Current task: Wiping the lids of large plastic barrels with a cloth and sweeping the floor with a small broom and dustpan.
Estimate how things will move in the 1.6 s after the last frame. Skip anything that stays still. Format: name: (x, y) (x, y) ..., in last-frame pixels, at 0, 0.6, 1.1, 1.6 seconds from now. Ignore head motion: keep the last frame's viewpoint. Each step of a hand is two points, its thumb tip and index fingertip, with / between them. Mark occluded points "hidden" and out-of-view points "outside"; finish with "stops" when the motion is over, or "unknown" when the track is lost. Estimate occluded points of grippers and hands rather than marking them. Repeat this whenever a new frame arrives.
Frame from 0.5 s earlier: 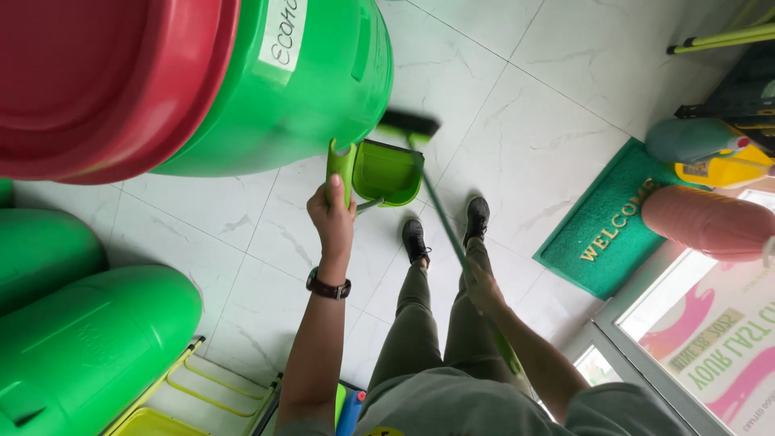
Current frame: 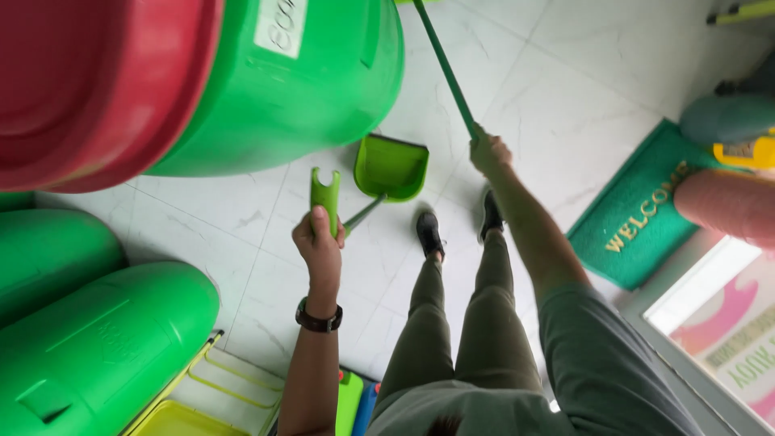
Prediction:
green long-handled dustpan: (387, 171) (403, 206) stops
green broom with black bristles: (451, 79) (566, 249) (443, 268) (581, 324)
left hand: (323, 206)/(341, 234) (311, 222)/(318, 248) (338, 224)/(335, 244) (340, 241)/(329, 231)
right hand: (468, 154)/(467, 137) (562, 317)/(565, 305) (455, 325)/(459, 312) (558, 347)/(557, 342)

